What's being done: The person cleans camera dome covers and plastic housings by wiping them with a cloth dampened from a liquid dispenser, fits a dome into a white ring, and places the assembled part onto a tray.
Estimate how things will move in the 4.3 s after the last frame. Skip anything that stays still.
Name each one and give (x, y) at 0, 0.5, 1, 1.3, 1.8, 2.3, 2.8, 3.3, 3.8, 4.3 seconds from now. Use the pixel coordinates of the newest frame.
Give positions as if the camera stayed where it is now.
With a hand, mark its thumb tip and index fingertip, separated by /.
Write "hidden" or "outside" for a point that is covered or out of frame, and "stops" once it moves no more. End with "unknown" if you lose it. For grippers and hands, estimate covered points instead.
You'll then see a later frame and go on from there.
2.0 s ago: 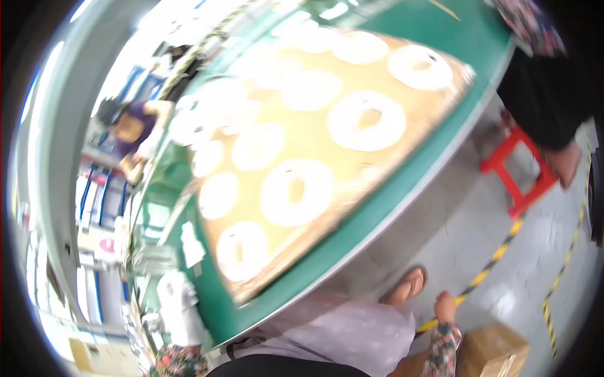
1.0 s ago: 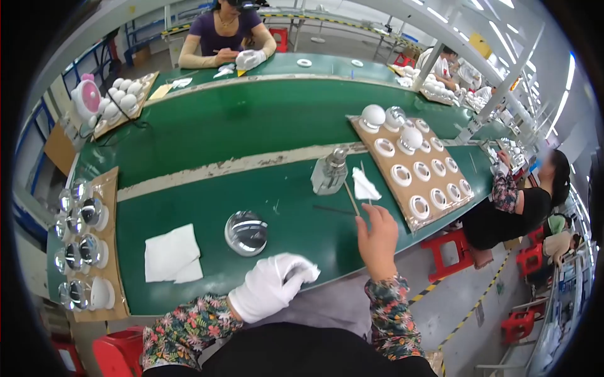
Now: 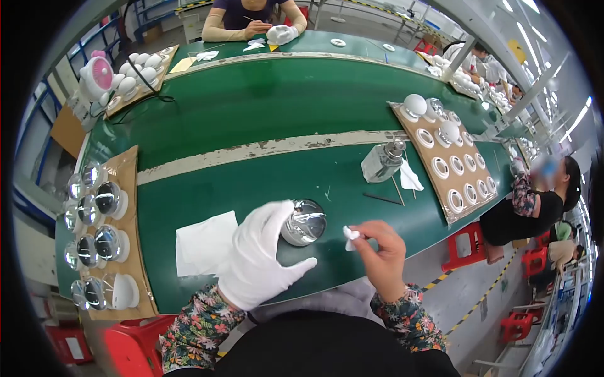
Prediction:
small white wiping cloth: (350, 237) (306, 213) (316, 202) (318, 214) (327, 212) (347, 205) (316, 221) (316, 199) (318, 214) hidden
left hand: (308, 259)/(293, 209) (313, 240)/(302, 193) (313, 243)/(303, 195) (313, 245)/(304, 197) (316, 243)/(305, 195) (316, 247)/(302, 194) (320, 241)/(299, 196) stops
right hand: (351, 239)/(351, 229) (314, 225)/(305, 210) (324, 210)/(316, 197) (327, 216)/(319, 204) (332, 216)/(324, 207) (350, 202)/(341, 197) (327, 228)/(316, 215) (323, 204)/(313, 195) (328, 221)/(317, 206) (380, 191)/(375, 183)

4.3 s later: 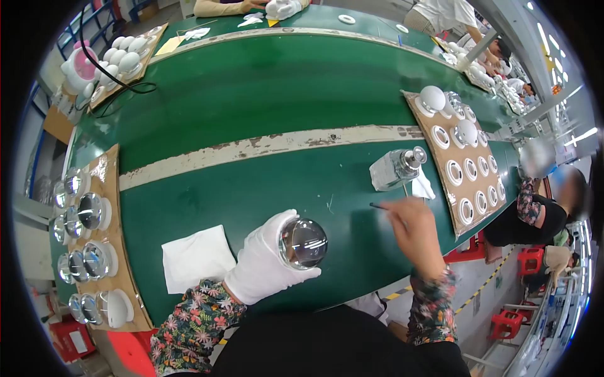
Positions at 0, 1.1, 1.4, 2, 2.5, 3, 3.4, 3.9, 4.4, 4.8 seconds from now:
small white wiping cloth: hidden (426, 156) (419, 151) (424, 152) (417, 157) (405, 188) (298, 250) (295, 234) (310, 261) (327, 241)
right hand: (392, 216)/(388, 205) (438, 155)/(433, 142) (428, 160)/(425, 154) (428, 158)/(429, 159) (425, 156)/(426, 158) (409, 191)/(412, 186) (313, 250)/(310, 249) (303, 246)/(299, 243) (320, 263)/(321, 264) (326, 249)/(332, 247)

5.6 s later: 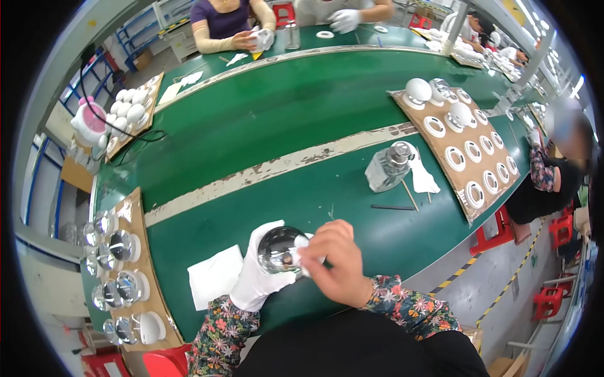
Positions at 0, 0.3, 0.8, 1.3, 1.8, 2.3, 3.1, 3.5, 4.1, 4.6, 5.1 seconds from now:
shiny dome with white housing: (282, 252) (275, 253) (269, 253) (276, 261) (275, 254) (287, 262) (288, 262) (293, 268) (286, 263) (274, 256) (270, 251)
small white wiping cloth: (300, 251) (304, 246) (295, 264) (301, 241) (285, 268) (345, 221) (295, 232) (295, 231) (280, 264) (346, 226) (340, 213)
left hand: (301, 275)/(280, 224) (279, 280)/(275, 222) (262, 277)/(275, 227) (284, 291)/(276, 228) (293, 279)/(275, 228) (302, 290)/(283, 236) (299, 290)/(285, 235) (304, 299)/(290, 236) (304, 284)/(272, 228) (298, 288)/(257, 220) (278, 277)/(264, 218)
right hand: (303, 260)/(304, 254) (300, 247)/(304, 244) (294, 258)/(299, 257) (299, 235)/(300, 237) (292, 266)/(286, 264) (321, 220)/(323, 222) (298, 240)/(297, 238) (301, 238)/(302, 235) (294, 269)/(281, 267) (347, 218)/(338, 211) (349, 212)/(347, 208)

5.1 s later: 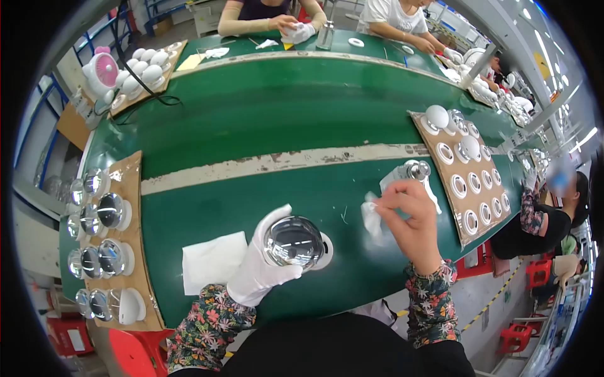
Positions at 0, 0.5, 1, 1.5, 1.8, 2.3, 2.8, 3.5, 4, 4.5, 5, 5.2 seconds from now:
shiny dome with white housing: (293, 244) (287, 245) (284, 239) (291, 243) (290, 242) (287, 243) (280, 237) (268, 239) (266, 239) (274, 245) (270, 245) (269, 234)
small white wiping cloth: (372, 217) (369, 200) (310, 235) (334, 186) (313, 207) (348, 181) (300, 182) (265, 224) (262, 223) (258, 232) (257, 223) (254, 239)
left hand: (302, 272)/(287, 209) (265, 247)/(300, 222) (262, 233)/(299, 219) (274, 239)/(298, 221) (269, 236)/(297, 220) (272, 240)/(295, 221) (264, 233)/(286, 216) (238, 225)/(273, 205) (233, 219)/(273, 206) (251, 224)/(282, 209) (238, 219)/(277, 208) (234, 220)/(273, 209)
right hand: (379, 217)/(380, 213) (377, 192)/(380, 189) (327, 245)/(314, 234) (342, 193)/(344, 185) (326, 190)/(328, 184) (352, 145)/(359, 148) (315, 165)/(316, 170) (291, 250)/(268, 245) (277, 249)/(263, 239) (270, 252)/(259, 238) (283, 243)/(269, 230) (276, 257)/(258, 246)

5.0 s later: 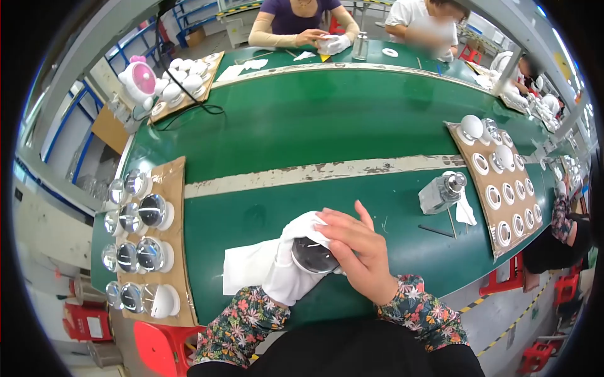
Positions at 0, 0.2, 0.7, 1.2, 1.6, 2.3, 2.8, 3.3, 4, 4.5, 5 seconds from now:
shiny dome with white housing: (315, 250) (315, 239) (314, 251) (315, 250) (311, 251) (318, 255) (316, 254) (322, 248) (310, 242) (302, 243) (314, 247)
small white wiping cloth: (306, 228) (301, 243) (324, 229) (329, 236) (316, 240) (323, 232) (315, 244) (333, 218) (311, 251) (320, 232) (340, 221)
left hand: (286, 224)/(324, 215) (281, 225)/(319, 216) (280, 220)/(330, 219) (283, 220)/(331, 220) (279, 220)/(330, 218) (290, 225)/(330, 220) (289, 227)/(327, 223) (276, 225)/(336, 227) (275, 221)/(325, 221) (266, 222)/(318, 217) (276, 217)/(334, 221)
right hand: (329, 248)/(316, 235) (320, 261)/(306, 250) (338, 253)/(332, 239) (334, 259)/(327, 243) (325, 271)/(318, 253) (341, 254)/(327, 232) (323, 264)/(312, 250) (346, 232)/(331, 224) (327, 276)/(311, 270) (333, 264)/(329, 231) (351, 228)/(337, 220)

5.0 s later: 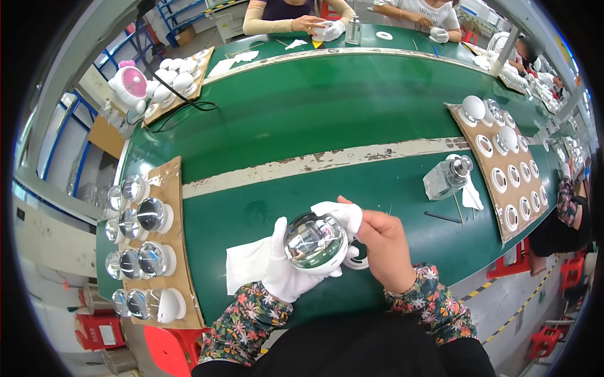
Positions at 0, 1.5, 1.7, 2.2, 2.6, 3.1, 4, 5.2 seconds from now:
small white wiping cloth: (342, 214) (337, 222) (337, 226) (338, 227) (337, 234) (328, 247) (349, 243) (340, 246)
right hand: (353, 220)/(338, 213) (348, 232)/(332, 220) (351, 238)/(336, 224) (355, 246)/(340, 227) (353, 255)/(340, 237) (345, 265)/(334, 257) (357, 241)/(348, 232) (354, 257)/(344, 249)

